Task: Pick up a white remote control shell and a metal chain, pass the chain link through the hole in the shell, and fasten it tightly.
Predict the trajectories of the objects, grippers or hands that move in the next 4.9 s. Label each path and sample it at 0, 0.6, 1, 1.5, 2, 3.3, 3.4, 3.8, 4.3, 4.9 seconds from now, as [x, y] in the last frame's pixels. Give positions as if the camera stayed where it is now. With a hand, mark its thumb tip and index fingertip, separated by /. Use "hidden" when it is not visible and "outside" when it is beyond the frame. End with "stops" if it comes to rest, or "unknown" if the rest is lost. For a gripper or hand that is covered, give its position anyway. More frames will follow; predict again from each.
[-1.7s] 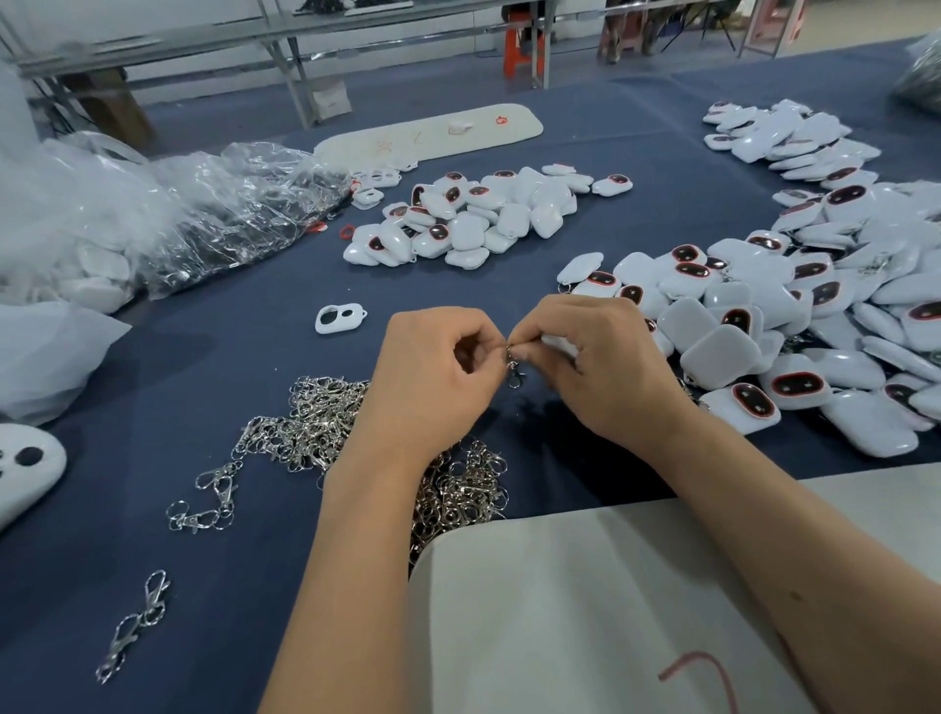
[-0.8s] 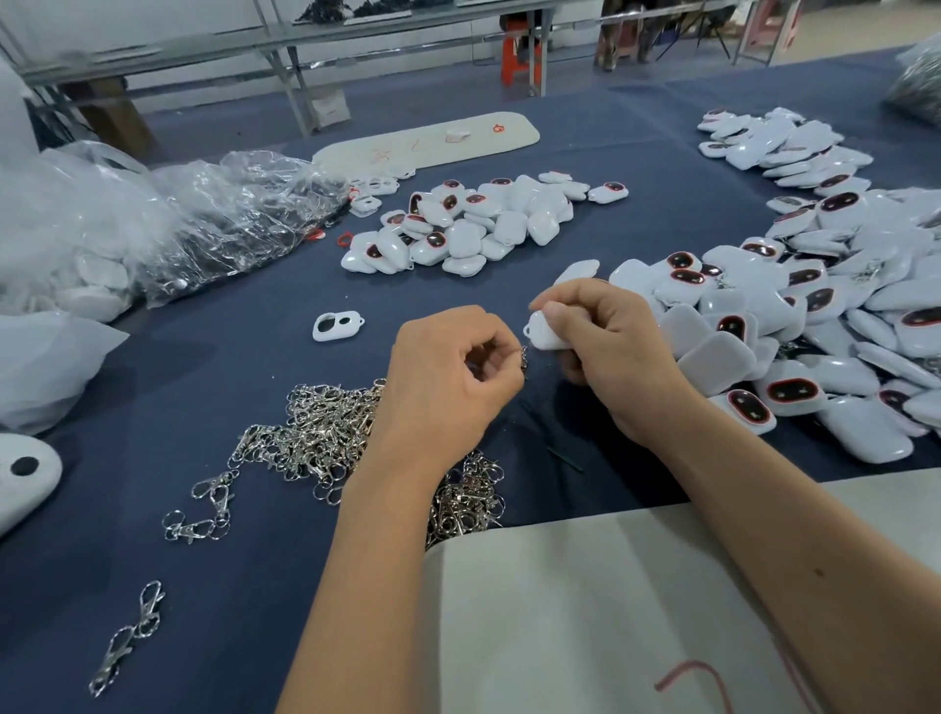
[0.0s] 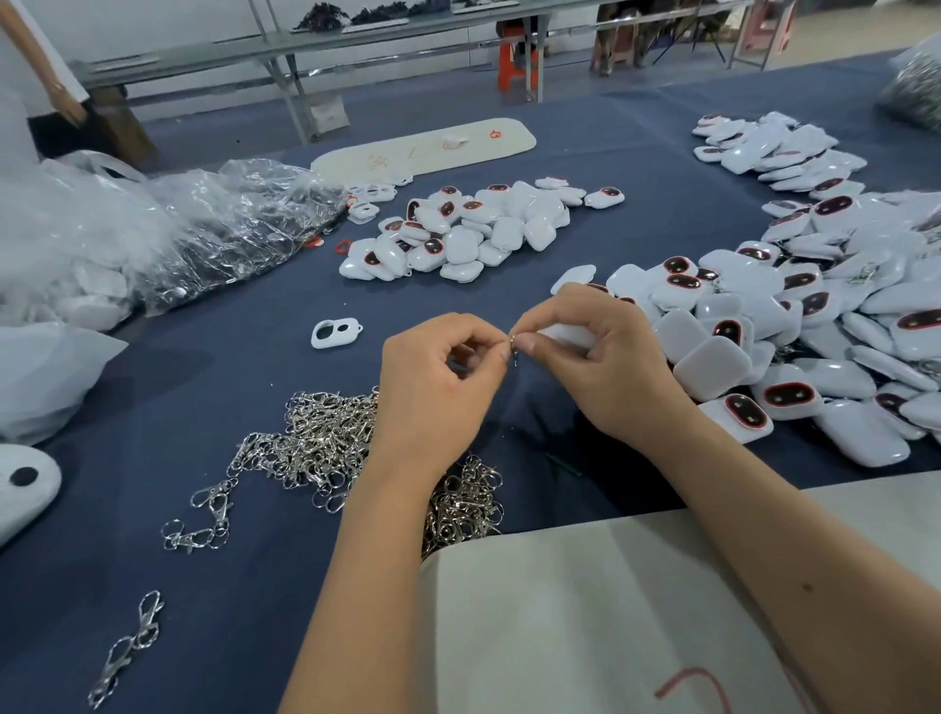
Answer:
white remote control shell: [566, 337] [561, 351] [562, 350] [562, 348] [561, 350] [574, 330] [575, 330] [564, 336] [556, 321] [555, 329]
metal chain with clasp: [513, 350] [508, 378] [514, 377] [513, 372] [512, 375] [517, 342] [516, 336] [516, 333] [527, 359] [535, 368]
left hand: [496, 350]/[509, 354] [487, 364]/[498, 373] [492, 366]/[502, 371] [493, 363]/[503, 365] [493, 368]/[503, 369] [498, 335]/[512, 338] [500, 328]/[510, 331] [505, 324]/[514, 330] [515, 358]/[520, 368] [519, 361]/[525, 373]
right hand: [521, 340]/[517, 342] [514, 356]/[509, 358] [517, 355]/[512, 358] [518, 354]/[513, 358] [517, 355]/[512, 360] [527, 330]/[518, 332] [526, 326]/[518, 327] [523, 317]/[521, 322] [543, 313]/[542, 306] [553, 326]/[532, 311]

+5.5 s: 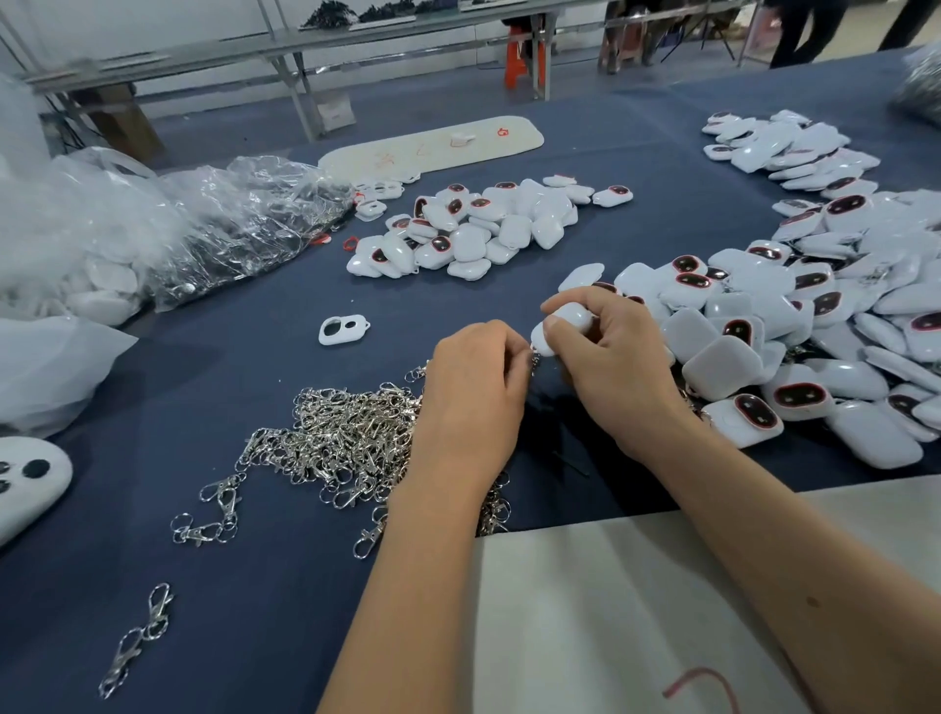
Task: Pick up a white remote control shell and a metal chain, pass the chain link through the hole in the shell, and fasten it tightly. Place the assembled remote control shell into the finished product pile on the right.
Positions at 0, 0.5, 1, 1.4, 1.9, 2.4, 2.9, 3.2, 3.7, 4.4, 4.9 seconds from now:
white remote control shell: [560, 327] [554, 323] [549, 319] [548, 299] [540, 312] [543, 299] [534, 313] [533, 321] [534, 307] [651, 309] [630, 288]
metal chain with clasp: [534, 361] [533, 339] [524, 358] [520, 315] [508, 334] [512, 313] [504, 331] [506, 340] [506, 314] [585, 316] [581, 319]
white remote control shell: [469, 243] [469, 243] [469, 243] [469, 243] [469, 243] [469, 243] [469, 243] [469, 243] [469, 243] [469, 243] [480, 284]
left hand: [517, 350]/[522, 365] [523, 328]/[534, 321] [507, 347]/[520, 344] [515, 314]/[509, 309] [495, 333]/[505, 325] [508, 322]/[512, 319] [479, 326]/[493, 335] [481, 339]/[494, 347] [488, 326]/[498, 329] [455, 334]/[455, 325] [463, 410]/[450, 402]
right hand: [558, 323]/[544, 315] [552, 312]/[544, 312] [552, 316]/[539, 322] [560, 300]/[530, 289] [542, 309]/[523, 300] [550, 305]/[525, 287] [536, 317]/[520, 300] [533, 321]/[518, 311] [541, 315]/[521, 297] [620, 295]/[675, 243] [474, 313]/[439, 245]

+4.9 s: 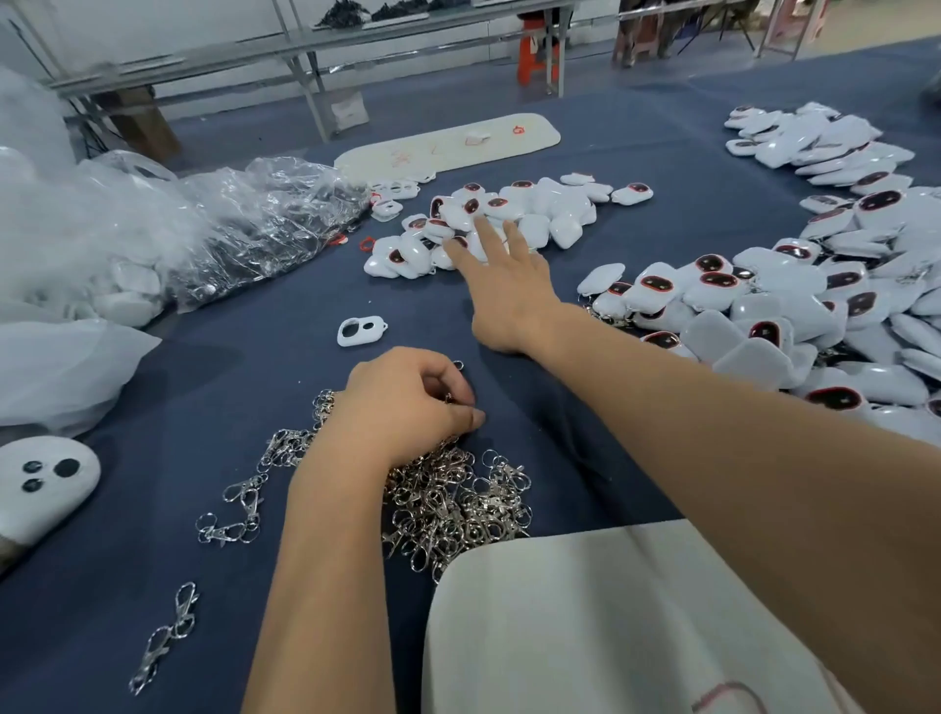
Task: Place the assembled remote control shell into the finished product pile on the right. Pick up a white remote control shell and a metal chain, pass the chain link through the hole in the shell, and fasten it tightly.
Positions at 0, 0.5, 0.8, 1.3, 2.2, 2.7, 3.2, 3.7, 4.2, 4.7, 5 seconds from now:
white remote control shell: [500, 286] [509, 325] [578, 351] [581, 356] [587, 349] [590, 348] [591, 347] [590, 349] [583, 354] [575, 359] [575, 357]
metal chain with clasp: [457, 403] [459, 392] [495, 361] [517, 343] [521, 336] [519, 339] [526, 337] [528, 346] [528, 359] [523, 358] [521, 354]
left hand: [481, 413]/[468, 404] [460, 370]/[459, 368] [493, 332]/[486, 337] [500, 327]/[493, 330] [506, 330]/[508, 331] [512, 328]/[511, 335] [512, 337]/[523, 337] [518, 343]/[520, 342] [513, 349]/[518, 351] [503, 354]/[515, 364] [501, 352]/[514, 362]
right hand: [491, 314]/[456, 246] [522, 285]/[521, 315] [523, 333]/[545, 360] [519, 351]/[512, 351] [531, 334]/[523, 339] [534, 331]/[525, 323] [534, 337]/[526, 341] [533, 333]/[527, 341] [534, 341]/[528, 352] [534, 351]/[525, 356] [538, 344]/[535, 352]

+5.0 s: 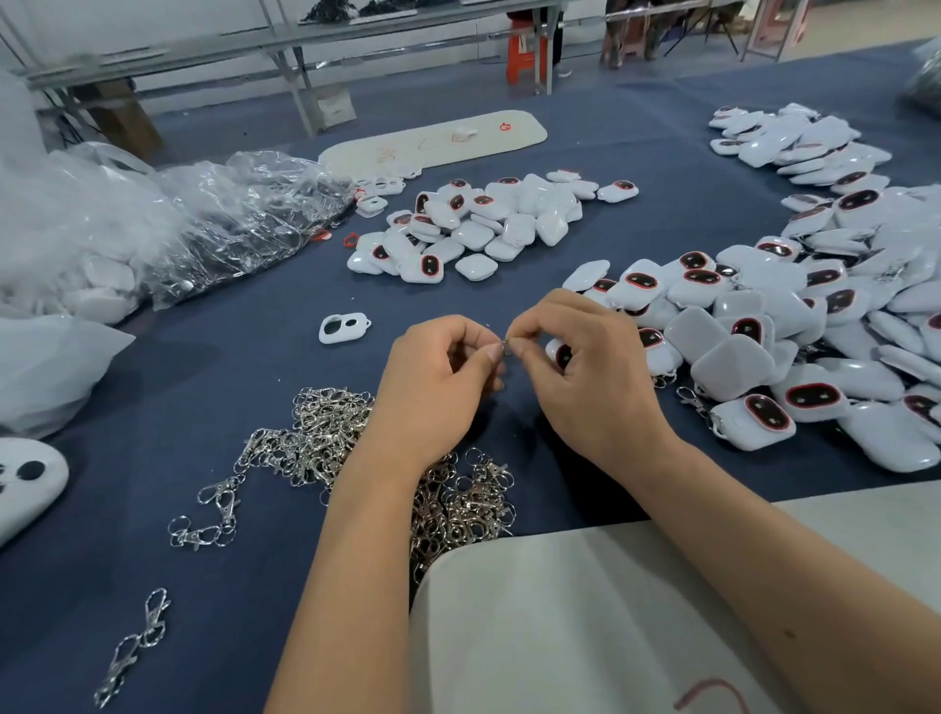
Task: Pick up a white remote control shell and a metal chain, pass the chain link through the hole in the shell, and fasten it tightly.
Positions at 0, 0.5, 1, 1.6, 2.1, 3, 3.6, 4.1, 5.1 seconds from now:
white remote control shell: [559, 353] [571, 345] [558, 359] [582, 332] [572, 351] [569, 327] [567, 312] [570, 318] [588, 329]
metal chain with clasp: [506, 350] [511, 341] [504, 340] [522, 336] [514, 356] [524, 324] [541, 357] [545, 365] [516, 346]
left hand: [486, 348]/[498, 359] [495, 339]/[510, 347] [490, 334]/[502, 345] [505, 323]/[516, 327] [491, 343]/[503, 352] [510, 309]/[515, 321] [526, 356]/[533, 362] [524, 363]/[532, 369] [525, 398]/[509, 399]
right hand: [523, 340]/[519, 348] [532, 329]/[518, 333] [512, 349]/[512, 355] [531, 320]/[518, 323] [524, 340]/[517, 347] [535, 303]/[524, 318] [555, 288]/[556, 286] [551, 308]/[557, 314] [567, 313]/[555, 300]

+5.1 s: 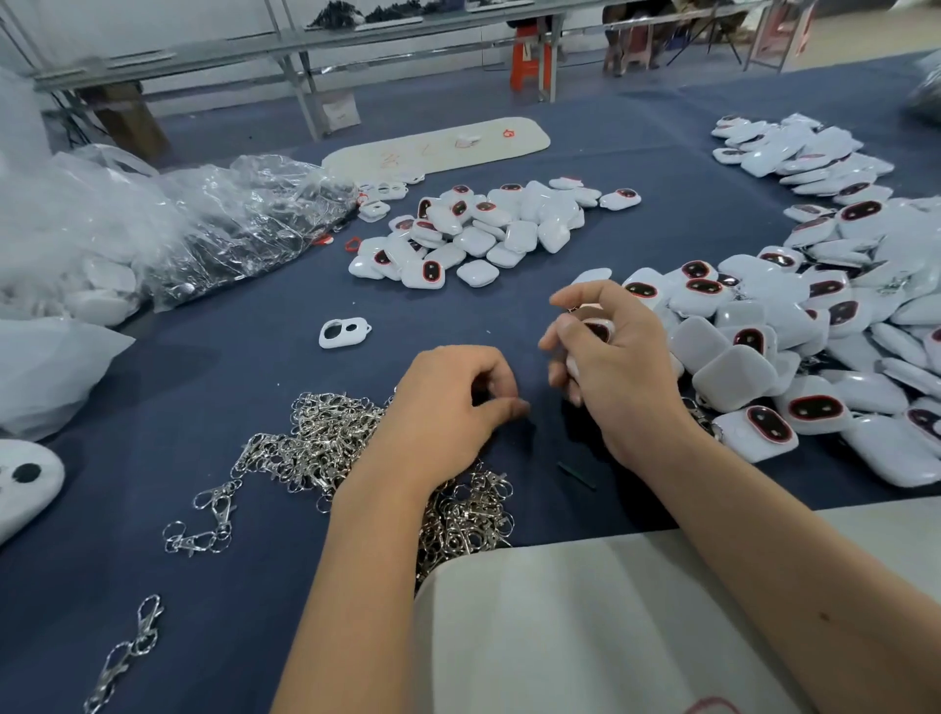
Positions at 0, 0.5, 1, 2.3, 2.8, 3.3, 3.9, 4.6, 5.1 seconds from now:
white remote control shell: [590, 337] [567, 349] [574, 348] [578, 341] [554, 351] [566, 349] [560, 351] [556, 356] [568, 351]
left hand: [525, 406]/[509, 407] [488, 341]/[497, 327] [503, 358]/[501, 334] [510, 350]/[496, 334] [503, 352]/[504, 356] [504, 338]/[508, 337] [496, 349]/[506, 352] [490, 346]/[502, 356] [496, 339]/[502, 343]
right hand: [569, 322]/[556, 308] [505, 348]/[509, 339] [526, 348]/[514, 335] [526, 340]/[520, 316] [522, 349]/[516, 311] [519, 333]/[509, 339] stops

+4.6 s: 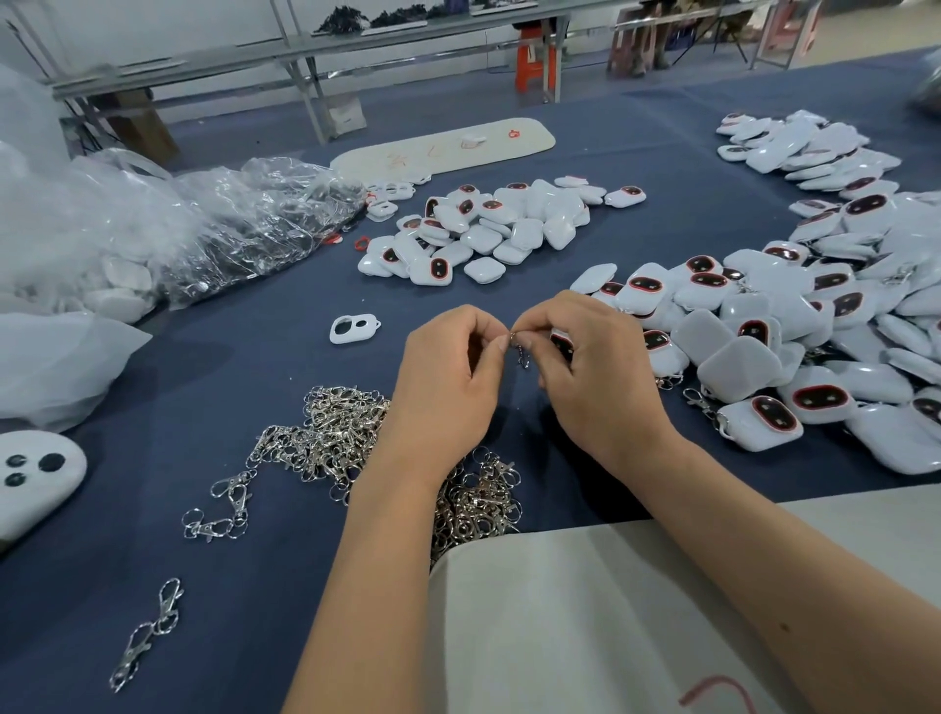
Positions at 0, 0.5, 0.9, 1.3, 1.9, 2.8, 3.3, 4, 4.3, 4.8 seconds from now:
white remote control shell: [562, 347] [573, 342] [563, 349] [572, 344] [567, 347] [582, 350] [572, 353] [580, 305] [569, 317] [571, 321]
metal chain with clasp: [520, 352] [514, 342] [520, 351] [520, 339] [521, 339] [535, 314] [524, 318] [543, 355] [551, 361] [550, 363]
left hand: [497, 338]/[509, 347] [503, 331]/[509, 335] [499, 343]/[508, 349] [505, 338]/[512, 344] [509, 337]/[516, 344] [518, 316]/[525, 320] [507, 317]/[516, 323] [526, 353]/[534, 357] [533, 361]/[541, 365] [527, 359]/[534, 366]
right hand: [531, 332]/[519, 339] [524, 332]/[517, 339] [534, 337]/[517, 344] [528, 333]/[513, 335] [537, 328]/[522, 333] [544, 312]/[531, 313] [534, 319]/[520, 323] [557, 296]/[565, 294] [549, 306]/[561, 292] [548, 312]/[572, 305]

